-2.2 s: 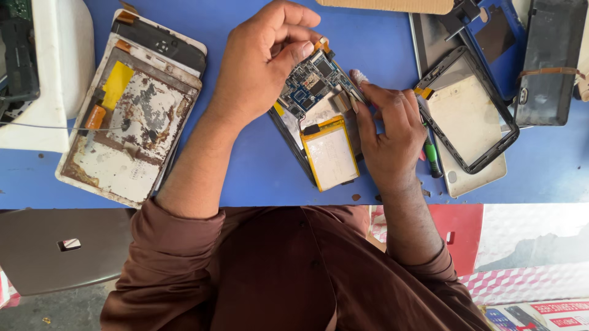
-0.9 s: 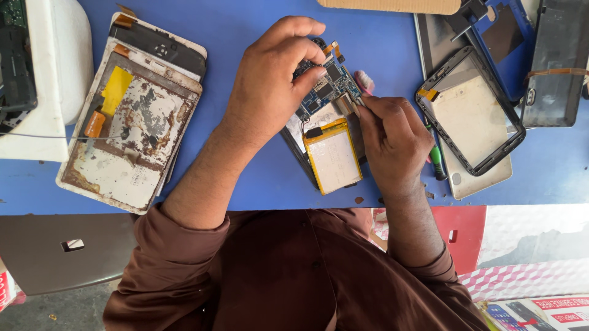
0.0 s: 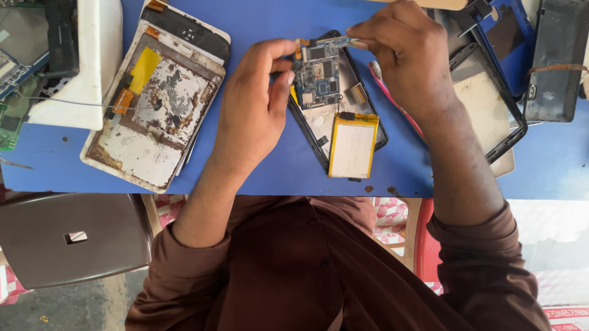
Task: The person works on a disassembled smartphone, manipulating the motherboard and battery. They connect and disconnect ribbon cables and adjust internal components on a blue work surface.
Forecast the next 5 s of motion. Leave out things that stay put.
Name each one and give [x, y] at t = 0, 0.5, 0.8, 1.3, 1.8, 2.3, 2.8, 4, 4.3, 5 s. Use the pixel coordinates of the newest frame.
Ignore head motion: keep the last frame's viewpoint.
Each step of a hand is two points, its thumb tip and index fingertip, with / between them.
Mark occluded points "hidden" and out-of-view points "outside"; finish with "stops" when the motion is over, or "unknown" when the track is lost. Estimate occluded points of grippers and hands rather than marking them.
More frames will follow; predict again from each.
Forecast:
blue motherboard: [320, 74] [312, 79] [318, 73] [317, 71] [317, 71] [318, 71] [317, 77] [310, 93] [306, 104] [302, 108]
yellow-edged silver battery: [352, 146] [353, 146] [357, 144] [356, 138] [358, 140] [357, 141] [359, 141] [361, 145] [357, 155] [385, 135]
left hand: [292, 74]/[293, 46] [292, 101]/[280, 74] [291, 92]/[282, 78] [290, 89]/[281, 78] [289, 87]/[282, 76] [317, 119]/[290, 40] [315, 119]/[293, 45] [316, 129]/[283, 77] [316, 134]/[279, 96] [316, 146]/[271, 111]
right hand: [381, 35]/[358, 33] [365, 39]/[345, 39] [354, 48]/[343, 40] [353, 71]/[362, 33] [351, 183]/[378, 111] [355, 181]/[376, 115] [355, 180]/[380, 104] [340, 178]/[387, 123] [341, 182]/[385, 120] [379, 163]/[407, 90]

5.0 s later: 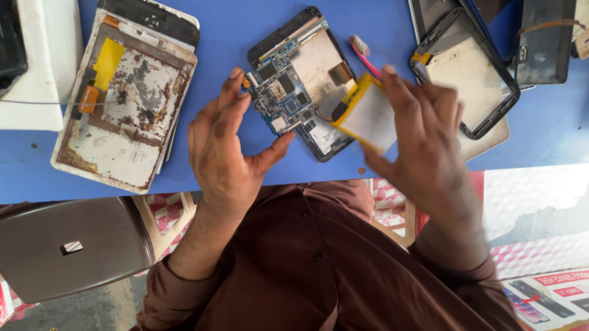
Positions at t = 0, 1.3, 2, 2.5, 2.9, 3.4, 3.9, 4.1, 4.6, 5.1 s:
blue motherboard: [278, 91] [284, 99] [282, 100] [286, 103] [287, 107] [291, 105] [289, 99] [289, 99] [296, 93] [311, 69]
yellow-edged silver battery: [368, 116] [349, 84] [340, 87] [345, 90] [350, 95] [354, 97] [354, 97] [356, 96] [350, 117] [339, 115]
left hand: [296, 131]/[244, 96] [289, 141]/[240, 97] [289, 146]/[243, 100] [288, 155]/[242, 100] [287, 158]/[244, 104] [288, 161]/[242, 79] [285, 148]/[239, 83] [282, 141]/[241, 84] [278, 124]/[271, 82] [283, 85]/[286, 46]
right hand: [364, 146]/[388, 65] [373, 105]/[347, 28] [365, 112]/[330, 48] [361, 118]/[332, 54] [366, 123]/[345, 59] [366, 126]/[352, 59] [365, 121]/[361, 50] [368, 120]/[365, 50] [345, 141]/[382, 75] [330, 141]/[380, 91]

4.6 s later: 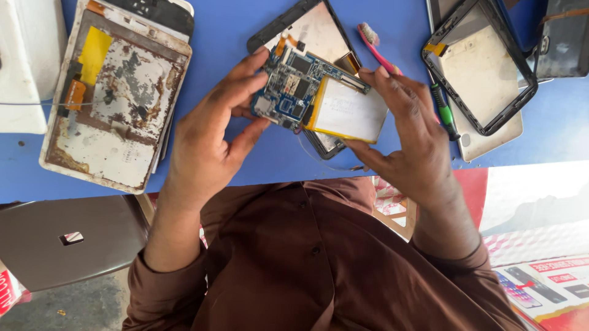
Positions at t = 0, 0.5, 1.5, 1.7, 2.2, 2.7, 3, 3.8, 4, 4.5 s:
blue motherboard: [289, 88] [302, 63] [305, 46] [302, 46] [298, 36] [300, 37] [300, 34] [294, 33] stops
yellow-edged silver battery: [348, 111] [337, 109] [328, 100] [327, 102] stops
left hand: [271, 121]/[261, 77] [276, 80]/[277, 37] [277, 69]/[281, 23] [275, 66]/[273, 19] [276, 62]/[266, 24] [276, 60]/[269, 28] [274, 61]/[268, 29] [264, 65]/[249, 34] [263, 65]/[251, 38] [262, 65]/[257, 46]
right hand: [343, 137]/[381, 67] [328, 136]/[379, 84] [314, 125]/[368, 69] [317, 127]/[369, 71] [320, 139]/[361, 91] [358, 108]/[378, 78] [359, 78]/[365, 63] [353, 76]/[359, 57] [353, 73]/[359, 61] [363, 74]/[369, 57]

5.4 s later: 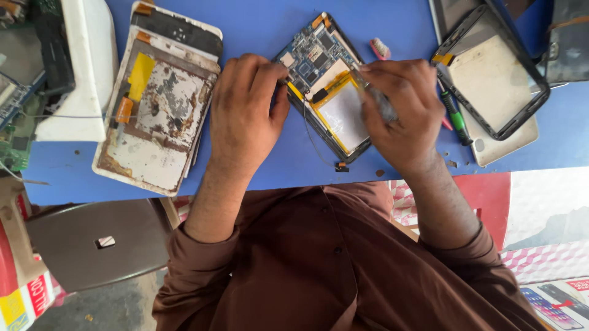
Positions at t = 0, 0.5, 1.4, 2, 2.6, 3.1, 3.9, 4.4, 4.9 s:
blue motherboard: [312, 53] [308, 42] stops
left hand: [283, 86]/[280, 72] [287, 87]/[276, 74] [288, 86]/[276, 67] [290, 83]/[280, 78] [288, 81]/[281, 81] [291, 85]/[280, 79] [288, 85]/[277, 56] [289, 80]/[279, 56] [289, 79]/[277, 72]
right hand: [367, 89]/[366, 73] [305, 76]/[295, 57] [320, 83]/[298, 67] [319, 79]/[297, 67] [320, 79]/[298, 68] [320, 81]/[296, 69] [324, 83]/[297, 69] stops

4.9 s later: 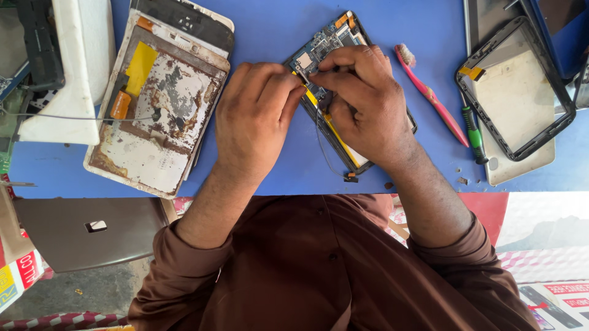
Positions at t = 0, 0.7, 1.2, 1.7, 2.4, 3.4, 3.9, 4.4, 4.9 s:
blue motherboard: [324, 47] [321, 49] [332, 59] [329, 59] [329, 62] [329, 54] [327, 56] [326, 59] [331, 60]
left hand: [304, 86]/[293, 80] [308, 88]/[296, 82] [304, 94]/[294, 80] [302, 90]/[292, 81] [305, 94]/[291, 93] [302, 91]/[295, 79] [302, 93]/[293, 81] [303, 101]/[294, 83] [304, 102]/[294, 78]
right hand: [345, 95]/[316, 78] [345, 98]/[313, 83] [391, 71]/[371, 50] [378, 78]/[357, 61] [371, 86]/[353, 69] [343, 92]/[322, 77] [342, 90]/[317, 82] [342, 93]/[319, 91] [345, 84]/[321, 82]

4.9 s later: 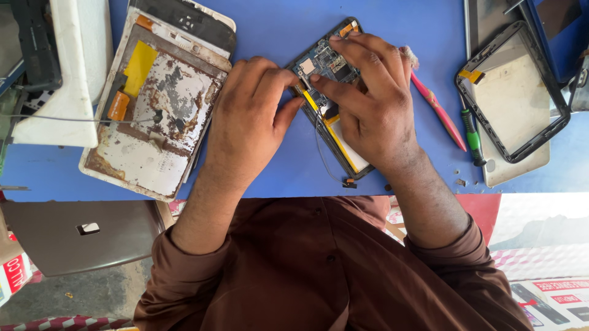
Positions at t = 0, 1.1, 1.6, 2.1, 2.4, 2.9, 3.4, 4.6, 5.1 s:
blue motherboard: [328, 63] [331, 64] [328, 64] [327, 64] [326, 63] [313, 77] [316, 76] [334, 66] [334, 66]
left hand: [301, 104]/[291, 80] [303, 106]/[291, 82] [300, 106]/[287, 67] [303, 105]/[288, 66] [302, 104]/[287, 55] [310, 121]/[288, 43] [309, 118]/[290, 49] [304, 105]/[301, 61] [302, 105]/[300, 61]
right hand: [341, 86]/[318, 84] [387, 77]/[379, 30] [370, 84]/[353, 25] [371, 85]/[348, 29] [362, 80]/[346, 23] [346, 86]/[307, 56] [352, 91]/[318, 54] [417, 94]/[393, 68] [416, 107]/[404, 88]

